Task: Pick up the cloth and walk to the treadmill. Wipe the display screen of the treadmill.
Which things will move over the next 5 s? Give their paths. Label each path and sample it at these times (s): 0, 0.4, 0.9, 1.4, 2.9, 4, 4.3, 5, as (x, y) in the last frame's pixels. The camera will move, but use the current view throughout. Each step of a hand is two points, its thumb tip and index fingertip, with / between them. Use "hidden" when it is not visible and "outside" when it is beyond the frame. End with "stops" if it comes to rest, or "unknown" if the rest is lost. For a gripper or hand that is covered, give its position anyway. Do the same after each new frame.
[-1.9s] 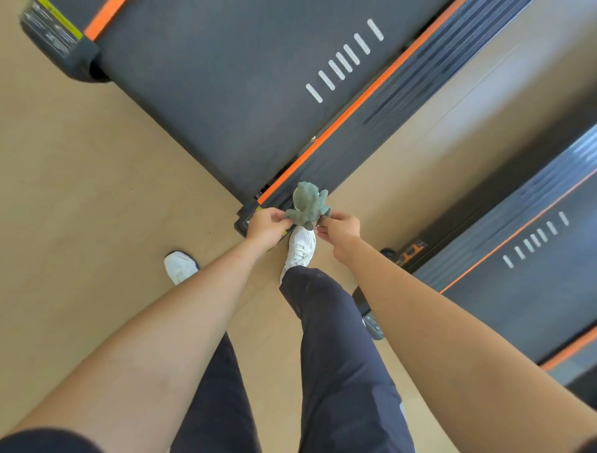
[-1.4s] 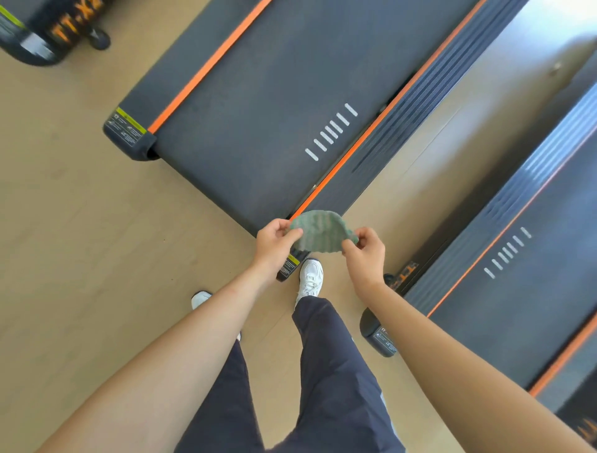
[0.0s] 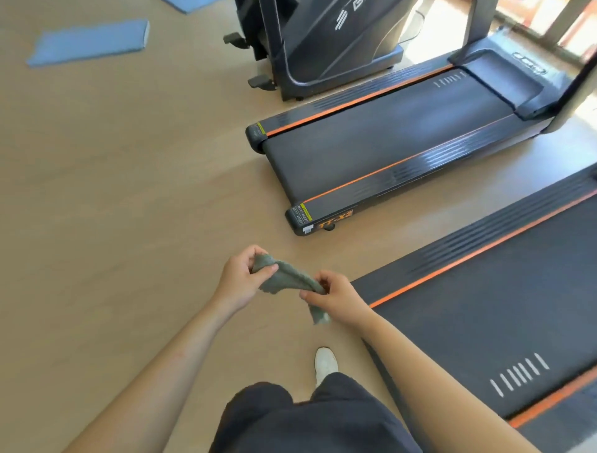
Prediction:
gray-green cloth: (292, 279) (250, 190) (248, 105) (305, 28) outside outside outside outside
left hand: (276, 267)/(268, 266) (229, 180)/(233, 175) (230, 88)/(232, 94) (293, 11)/(297, 17) outside outside outside outside
right hand: (300, 294)/(309, 294) (266, 191)/(271, 189) (260, 104)/(264, 111) (316, 23)/(316, 28) outside outside outside outside

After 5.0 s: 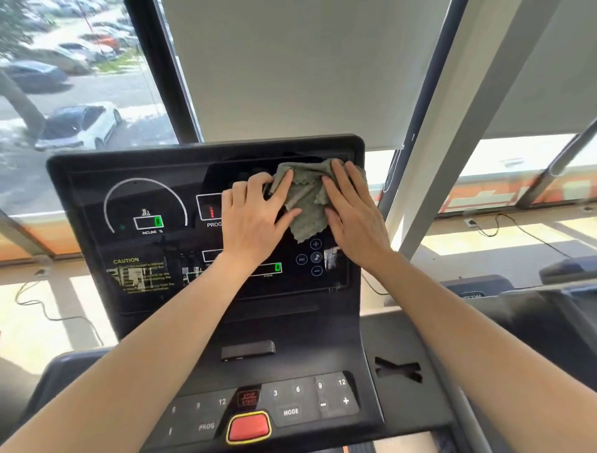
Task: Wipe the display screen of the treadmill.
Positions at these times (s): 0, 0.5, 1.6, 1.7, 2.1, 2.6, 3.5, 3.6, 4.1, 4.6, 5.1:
gray-green cloth: (308, 194) (300, 200) (265, 240) (258, 217) (253, 167) (323, 180) (243, 177) (222, 181) (121, 211) (186, 253) (310, 241)
left hand: (297, 204)/(281, 170) (281, 217)/(266, 178) (243, 261)/(220, 230) (237, 239)/(210, 207) (240, 180)/(200, 147) (305, 166)/(295, 132) (229, 189)/(210, 147) (209, 192)/(186, 150) (108, 238)/(71, 203) (169, 270)/(165, 238) (298, 257)/(299, 222)
right hand: (330, 206)/(330, 174) (323, 211)/(316, 183) (284, 252)/(277, 224) (279, 229)/(272, 201) (272, 186)/(271, 144) (344, 195)/(356, 155) (263, 173)/(242, 159) (241, 172)/(226, 158) (118, 237)/(100, 195) (189, 279)/(186, 237) (311, 263)/(324, 224)

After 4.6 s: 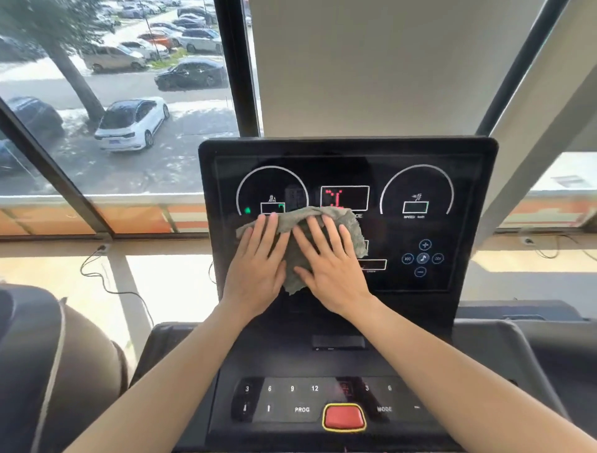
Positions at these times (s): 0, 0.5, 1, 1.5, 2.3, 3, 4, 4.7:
gray-green cloth: (298, 241) (420, 241) (394, 274) (277, 274) (295, 314) (426, 303) (386, 164) (245, 174)
left hand: (281, 255)/(282, 224) (408, 256)/(413, 221) (370, 293)/(378, 259) (258, 302)/(251, 274) (273, 324)/(268, 310) (397, 309)/(407, 293) (365, 181)/(359, 148) (224, 205)/(199, 173)
right hand: (299, 266)/(301, 226) (417, 263)/(435, 226) (399, 296)/(401, 259) (291, 299)/(273, 266) (316, 331)/(300, 312) (436, 319)/(441, 301) (383, 179)/(399, 134) (241, 204)/(224, 158)

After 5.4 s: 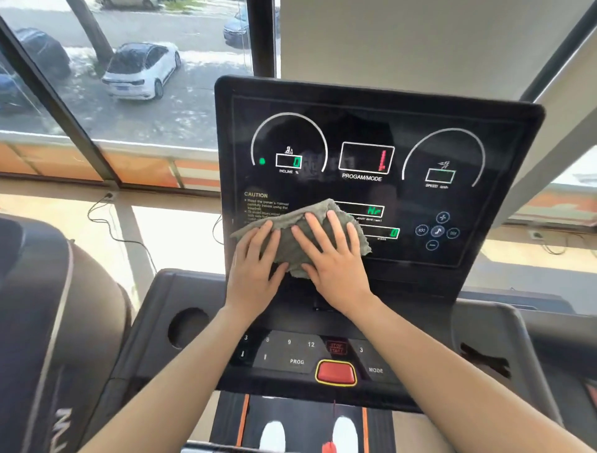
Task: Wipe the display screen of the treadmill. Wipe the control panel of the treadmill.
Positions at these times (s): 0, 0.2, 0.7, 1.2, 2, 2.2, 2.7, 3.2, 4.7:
gray-green cloth: (297, 237) (311, 233) (416, 144) (450, 223) (291, 237) (263, 243) (295, 267) (382, 279) (391, 304)
left hand: (282, 260)/(272, 228) (296, 256)/(286, 222) (394, 171)/(394, 122) (429, 242)/(445, 209) (269, 250)/(269, 234) (237, 258)/(237, 247) (277, 277)/(274, 266) (362, 282)/(364, 275) (326, 323)/(329, 303)
right hand: (306, 263)/(300, 223) (320, 257)/(318, 218) (411, 176)/(442, 122) (449, 254)/(477, 214) (314, 257)/(300, 227) (281, 261)/(262, 237) (321, 288)/(311, 263) (407, 291)/(405, 277) (394, 316)/(392, 306)

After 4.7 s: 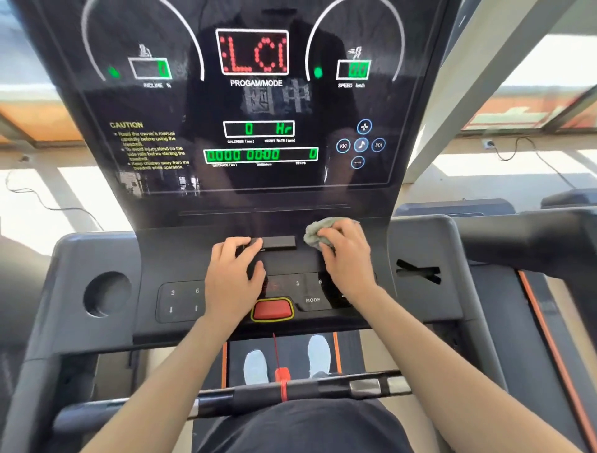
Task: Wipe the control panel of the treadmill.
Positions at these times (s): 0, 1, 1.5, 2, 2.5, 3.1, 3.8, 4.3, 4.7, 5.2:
gray-green cloth: (324, 233) (305, 254) (333, 256) (318, 303) (353, 246) (367, 252) (249, 237) (270, 238) (168, 251) (250, 266)
left hand: (257, 263)/(258, 242) (257, 266)/(259, 243) (256, 268)/(257, 244) (255, 269)/(257, 245) (255, 270)/(257, 245) (257, 271)/(259, 244) (237, 257)/(234, 242) (259, 246)/(256, 243) (156, 265)/(155, 261) (240, 279)/(238, 274)
right hand: (328, 244)/(325, 235) (307, 266)/(302, 266) (338, 271)/(332, 265) (319, 323)/(320, 321) (357, 265)/(354, 250) (369, 272)/(368, 257) (260, 255)/(255, 243) (283, 247)/(275, 237) (177, 270)/(180, 260) (276, 277)/(262, 272)

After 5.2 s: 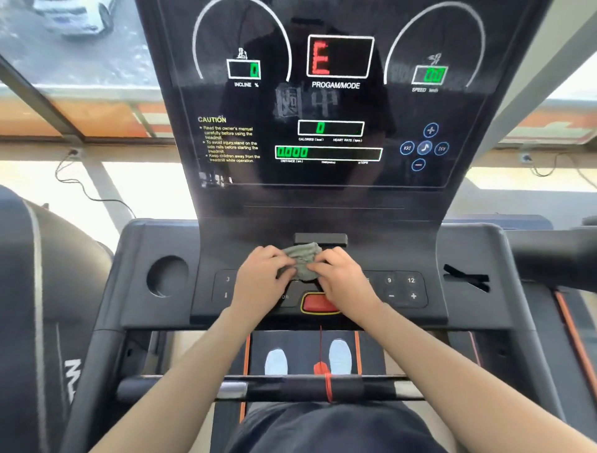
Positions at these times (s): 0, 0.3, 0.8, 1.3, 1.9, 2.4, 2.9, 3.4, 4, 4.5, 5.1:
gray-green cloth: (302, 260) (368, 263) (327, 266) (228, 270) (319, 264) (397, 277) (352, 307) (233, 285) (296, 305) (244, 284) (325, 313)
left hand: (291, 272)/(291, 266) (357, 275)/(356, 270) (313, 274)/(312, 272) (216, 289)/(216, 283) (308, 280)/(307, 276) (388, 293)/(381, 292) (338, 316)/(335, 319) (215, 296)/(216, 290) (283, 317)/(286, 304) (232, 301)/(233, 288) (312, 325)/(313, 319)
right hand: (326, 272)/(313, 266) (390, 282)/(378, 270) (344, 289)/(332, 271) (250, 291)/(240, 283) (340, 285)/(326, 273) (419, 302)/(407, 288) (369, 327)/(363, 319) (261, 312)/(245, 296) (316, 329)/(304, 323) (268, 319)/(252, 296) (344, 334)/(336, 328)

